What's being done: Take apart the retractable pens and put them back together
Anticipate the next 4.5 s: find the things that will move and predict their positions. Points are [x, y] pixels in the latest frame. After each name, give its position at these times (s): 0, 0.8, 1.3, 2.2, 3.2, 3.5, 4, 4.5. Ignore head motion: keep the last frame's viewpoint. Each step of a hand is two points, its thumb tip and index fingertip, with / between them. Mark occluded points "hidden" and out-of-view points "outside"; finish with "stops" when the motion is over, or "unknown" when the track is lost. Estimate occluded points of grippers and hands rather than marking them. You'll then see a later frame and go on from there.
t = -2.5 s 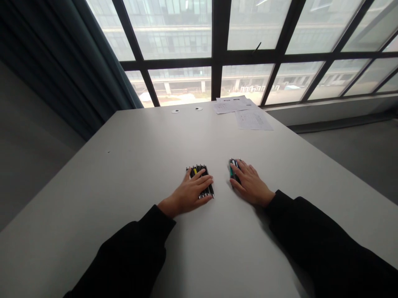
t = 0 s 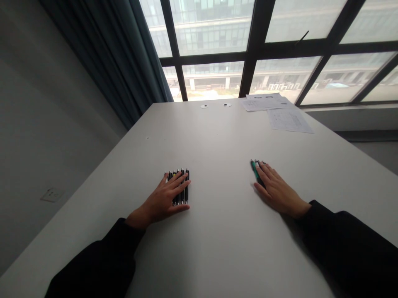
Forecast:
bunch of black, yellow and white pens: hidden [173, 188] [171, 188] [170, 188] [168, 187] [168, 188] [164, 189] [164, 189]
bunch of green, white and blue pens: [258, 173] [199, 181] [190, 182] [190, 181] [191, 183] [190, 183] [187, 185] [186, 186]
right hand: [254, 184]/[254, 165] [196, 195]/[197, 174] [189, 194]/[188, 176] [184, 195]/[191, 175] [193, 192]/[193, 176] stops

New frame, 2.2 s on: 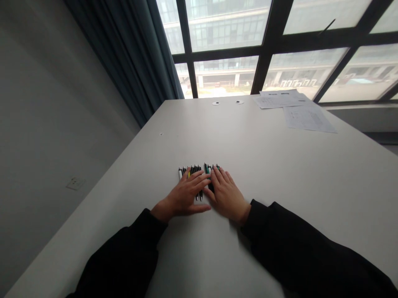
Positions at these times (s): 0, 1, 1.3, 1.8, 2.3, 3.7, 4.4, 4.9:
bunch of green, white and blue pens: [210, 176] [211, 178] [210, 179] [207, 181] [206, 181] [203, 180] stops
green retractable pen with black grip: hidden hidden [221, 177] [217, 179] [215, 180] [215, 180] [210, 180] [210, 180]
left hand: [210, 209]/[213, 182] [210, 199]/[214, 185] [206, 202]/[210, 187] [207, 213]/[213, 185] [211, 204]/[213, 181] [212, 202]/[214, 187] [205, 201]/[209, 186] [207, 203]/[205, 174]
right hand: [205, 190]/[210, 171] [213, 187]/[212, 172] [212, 188]/[211, 172] [214, 189]/[215, 171] [213, 189]/[212, 172] [216, 187]/[214, 172] [208, 191]/[210, 173] unknown

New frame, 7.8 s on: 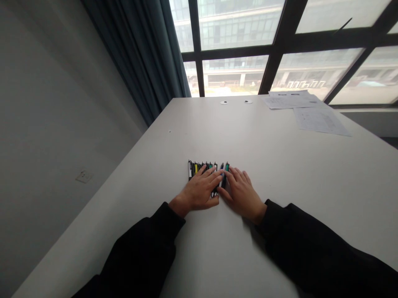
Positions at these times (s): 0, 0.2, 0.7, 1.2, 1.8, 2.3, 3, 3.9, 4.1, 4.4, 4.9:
bunch of green, white and blue pens: [216, 178] [215, 178] [215, 179] [220, 180] [220, 180] [221, 181] [231, 178] stops
green retractable pen with black grip: [226, 175] [225, 177] [224, 178] [242, 181] [241, 183] [240, 184] [283, 192] [283, 192] [268, 186] [246, 179] [239, 180]
left hand: [219, 196]/[224, 179] [221, 195]/[225, 179] [209, 198]/[209, 172] [193, 171]/[191, 159] [196, 169]/[199, 162] [198, 168]/[197, 161] [244, 219]/[236, 222] [248, 213]/[248, 203] [253, 201]/[250, 186] [251, 196]/[242, 179] [275, 248]/[275, 214]
right hand: [219, 188]/[223, 172] [219, 188]/[224, 173] [216, 190]/[220, 173] [217, 197]/[219, 176] unknown

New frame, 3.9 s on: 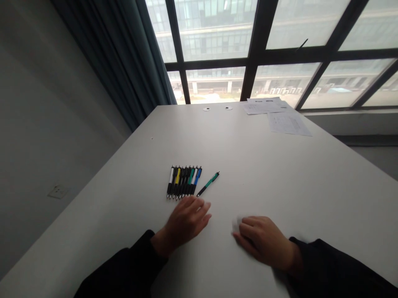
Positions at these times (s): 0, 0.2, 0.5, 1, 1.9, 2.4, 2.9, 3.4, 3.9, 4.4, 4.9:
left hand: [208, 210]/[210, 201] [215, 199]/[214, 186] [214, 195]/[208, 180] [228, 238]/[231, 208] unknown
right hand: [236, 233]/[246, 241] [235, 233]/[245, 241] [236, 234]/[246, 242] [253, 227]/[258, 231] [258, 235]/[248, 201] [258, 232]/[247, 201] unknown

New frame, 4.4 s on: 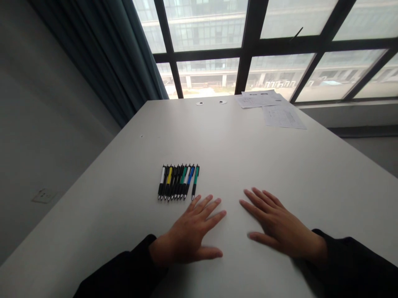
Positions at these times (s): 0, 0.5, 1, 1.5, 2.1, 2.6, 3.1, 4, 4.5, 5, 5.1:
left hand: [220, 260]/[226, 214] [221, 260]/[226, 214] [219, 247]/[226, 218] [214, 235]/[201, 241] [220, 269]/[230, 218] [219, 268]/[229, 218] unknown

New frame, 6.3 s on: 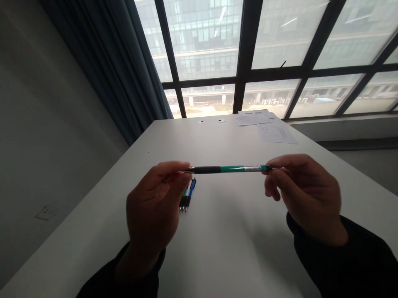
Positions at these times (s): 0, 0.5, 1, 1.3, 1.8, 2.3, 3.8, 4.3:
green retractable pen with black grip: [230, 169] [236, 174] [235, 176] [235, 177] [236, 179] [238, 181] [238, 186] [237, 188]
left hand: [190, 173]/[189, 165] [197, 173]/[198, 172] [197, 173]/[198, 178] [198, 172]/[199, 183] [197, 173]/[197, 191] [198, 173]/[194, 199] [197, 174]/[194, 206] [198, 174]/[194, 206]
right hand: [272, 172]/[272, 166] [270, 171]/[267, 169] [268, 172]/[265, 180] [267, 173]/[264, 183] [268, 170]/[270, 193] [270, 170]/[273, 198] [274, 174]/[274, 204] [271, 174]/[273, 205]

